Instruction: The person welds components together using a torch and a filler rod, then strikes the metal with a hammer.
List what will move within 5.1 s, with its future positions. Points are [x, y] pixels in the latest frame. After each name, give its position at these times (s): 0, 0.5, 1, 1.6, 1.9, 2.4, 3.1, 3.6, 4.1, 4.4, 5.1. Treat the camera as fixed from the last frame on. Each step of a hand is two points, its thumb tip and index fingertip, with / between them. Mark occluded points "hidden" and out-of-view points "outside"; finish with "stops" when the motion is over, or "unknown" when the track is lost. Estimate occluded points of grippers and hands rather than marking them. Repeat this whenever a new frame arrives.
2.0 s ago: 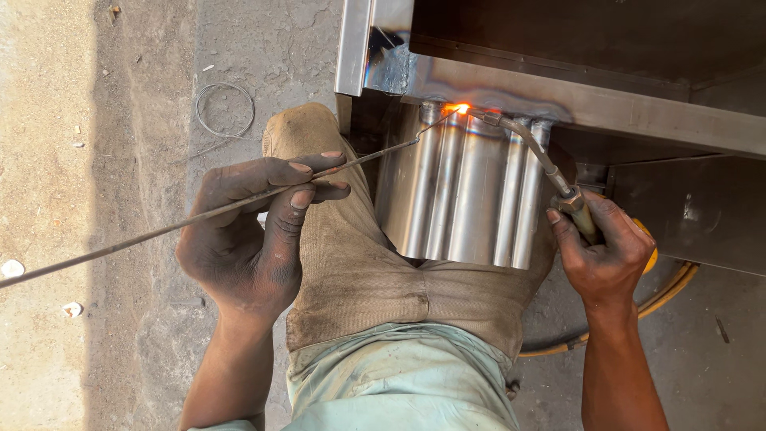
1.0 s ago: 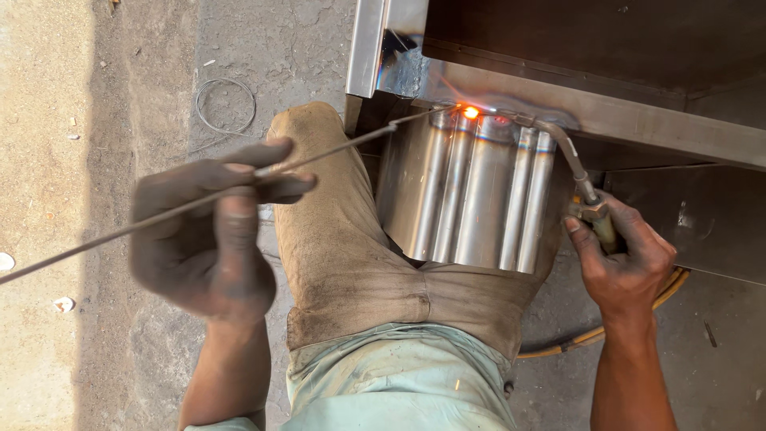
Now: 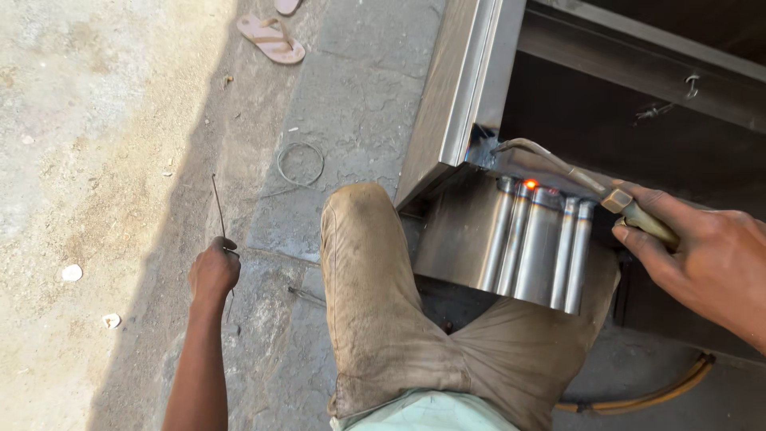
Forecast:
brass gas welding torch: [618, 201] outside outside outside outside outside outside outside outside outside outside
thin filler rod with hooked end: [223, 233] [218, 253] [270, 332] outside outside outside hidden outside outside outside outside
orange twin gas hose: [652, 399] [662, 404] [669, 408] outside outside outside outside outside outside outside outside
left hand: [235, 243]/[239, 234] [224, 269]/[230, 266] [285, 337]/[286, 340] outside/[341, 416] outside outside outside outside outside outside outside

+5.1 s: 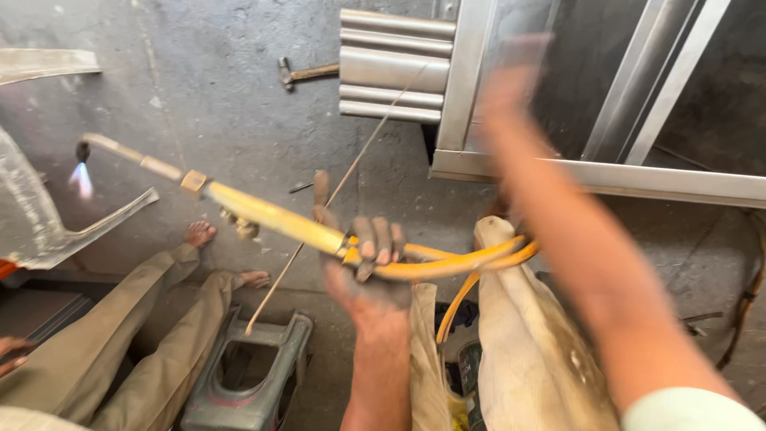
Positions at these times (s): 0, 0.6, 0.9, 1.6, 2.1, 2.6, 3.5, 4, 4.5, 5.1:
brass gas welding torch: [209, 189] [421, 89] [534, 56] [683, 136] [589, 196] [634, 172] [588, 205] [590, 212] [572, 213] [566, 207]
thin filler rod with hooked end: [332, 199] [294, 217] [273, 227] [457, 135] [246, 175] [452, 134] [245, 161] [332, 273] [333, 242] [349, 245]
orange twin gas hose: [479, 261] [436, 280] [435, 265] [453, 267] [456, 257] [453, 255] stops
left hand: [314, 215]/[322, 172] [489, 194]/[505, 175] [324, 212]/[332, 195] [469, 161]/[434, 140] [322, 164]/[332, 163] [472, 176]/[431, 147] [328, 176]/[334, 173] [399, 224]/[393, 212] [377, 206]/[388, 193] [381, 209]/[385, 194]
right hand: outside/[562, 7] [437, 177]/[453, 153] [520, 135]/[520, 123] [650, 153]/[649, 165] [572, 217]/[584, 210] [595, 190]/[610, 193] [563, 224]/[576, 214] [559, 233]/[577, 229] [548, 236]/[575, 245] [542, 229]/[563, 230]

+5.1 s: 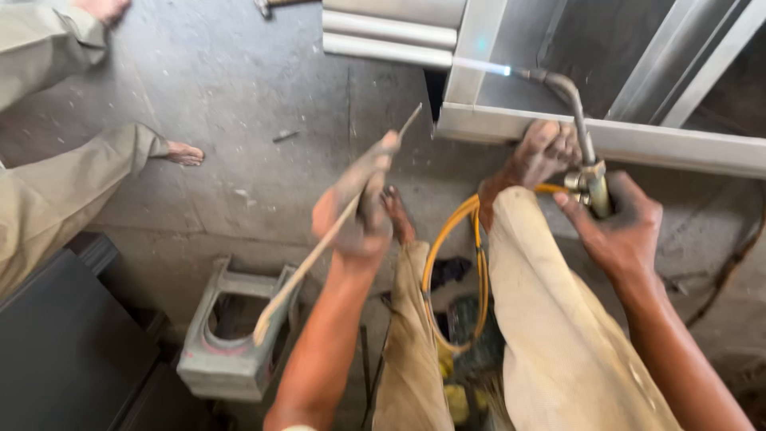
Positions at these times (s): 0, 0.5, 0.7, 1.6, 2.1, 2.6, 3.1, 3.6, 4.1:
brass gas welding torch: [592, 172] [586, 176] [590, 178] [552, 177] stops
thin filler rod with hooked end: [341, 221] [396, 212] [401, 228] [344, 172] [336, 163] [335, 157] stops
orange twin gas hose: [457, 215] [455, 220] [457, 218] [444, 214] [439, 214] [441, 216] [440, 215] stops
left hand: [380, 179]/[386, 158] [416, 179]/[419, 163] [430, 166]/[438, 152] [382, 148]/[383, 134] [380, 140]/[378, 127] [382, 135]/[378, 123] [384, 134]/[381, 123] stops
right hand: [561, 196]/[585, 198] [557, 202]/[589, 210] [561, 200]/[594, 207] [529, 197]/[557, 199] [531, 195]/[551, 178] [533, 194]/[551, 185] [534, 195]/[550, 184] stops

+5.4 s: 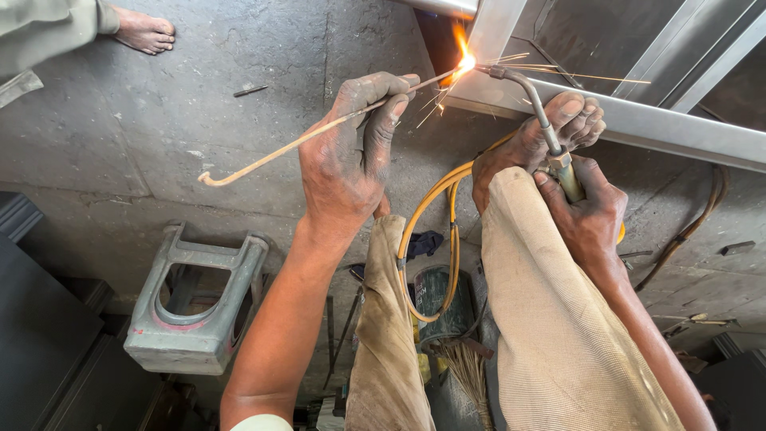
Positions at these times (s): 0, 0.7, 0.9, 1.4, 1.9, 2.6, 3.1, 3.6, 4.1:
brass gas welding torch: [560, 162] [561, 163] [560, 163] [560, 161] [561, 160] [560, 160] [624, 189] [523, 252] [680, 280]
thin filler rod with hooked end: [329, 126] [331, 127] [329, 126] [329, 126] [328, 125] [330, 122] [295, 193] [244, 263] [250, 302]
orange twin gas hose: [437, 189] [439, 189] [439, 187] [440, 186] [439, 184] [437, 184] [461, 184] [675, 179] [538, 234]
left hand: [399, 100]/[400, 85] [400, 102]/[402, 87] [398, 101]/[401, 86] [397, 102]/[398, 87] [398, 100]/[400, 84] [399, 101]/[400, 86] [329, 169]/[334, 160] [291, 233]/[294, 224] [277, 290]/[277, 279]
right hand: [538, 177]/[558, 162] [540, 178]/[559, 165] [540, 178]/[560, 164] [540, 178]/[560, 166] [540, 177]/[559, 165] [542, 177]/[561, 165] [583, 214]/[618, 192] [546, 299]/[579, 257] [642, 289]/[655, 299]

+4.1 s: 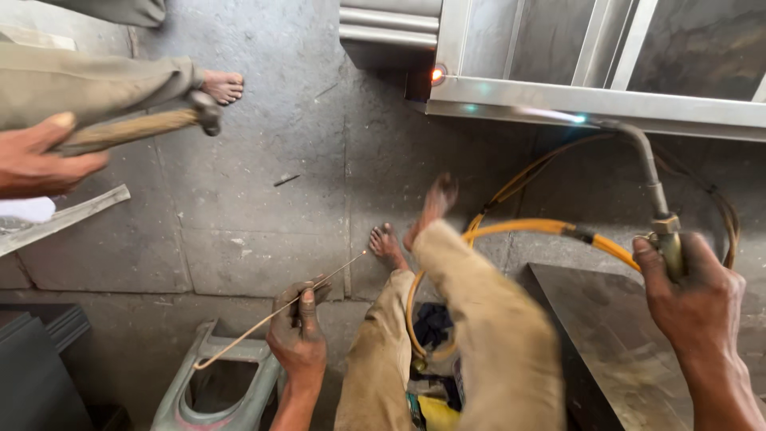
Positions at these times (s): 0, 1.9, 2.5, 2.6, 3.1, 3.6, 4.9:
brass gas welding torch: [666, 227] [461, 229] [426, 258] [430, 263] [431, 260] [428, 248] [552, 190]
thin filler rod with hooked end: [285, 308] hidden [440, 291] [443, 296] [442, 293] [439, 282] [332, 248]
ball-peen hammer with wooden handle: [129, 128] [518, 68] [516, 107] [514, 100] [519, 114] [502, 44] [478, 42]
orange twin gas hose: [533, 225] [511, 275] [495, 264] [498, 269] [495, 263] [490, 253] [480, 204]
left hand: [309, 293]/[309, 288] [472, 241]/[482, 233] [447, 288]/[457, 285] [452, 298]/[465, 298] [451, 293]/[465, 300] [450, 281]/[462, 277] [344, 238]/[347, 230]
right hand: [638, 246]/[656, 255] [494, 69]/[483, 59] [510, 129]/[501, 80] [512, 125]/[504, 76] [520, 127]/[513, 89] [490, 55]/[480, 30] [536, 219]/[549, 184]

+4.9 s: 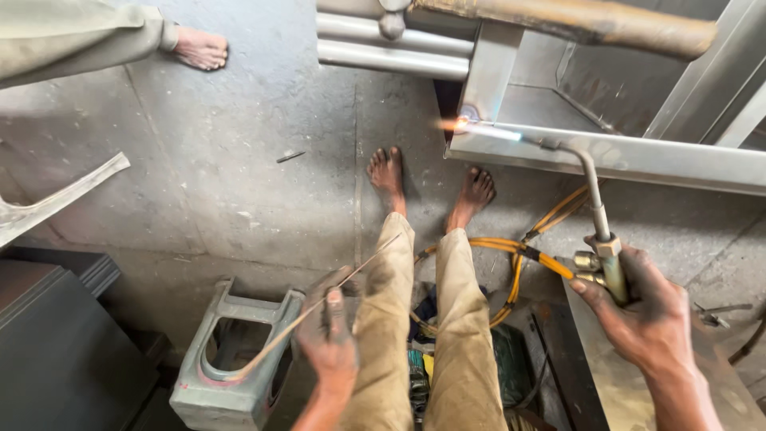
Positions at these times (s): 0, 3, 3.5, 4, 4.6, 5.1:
brass gas welding torch: [608, 249] hidden hidden outside [658, 173] [649, 171]
orange twin gas hose: [509, 245] hidden hidden [626, 230] [625, 242] [624, 237]
left hand: [335, 292]/[341, 275] [171, 215]/[130, 203] unknown

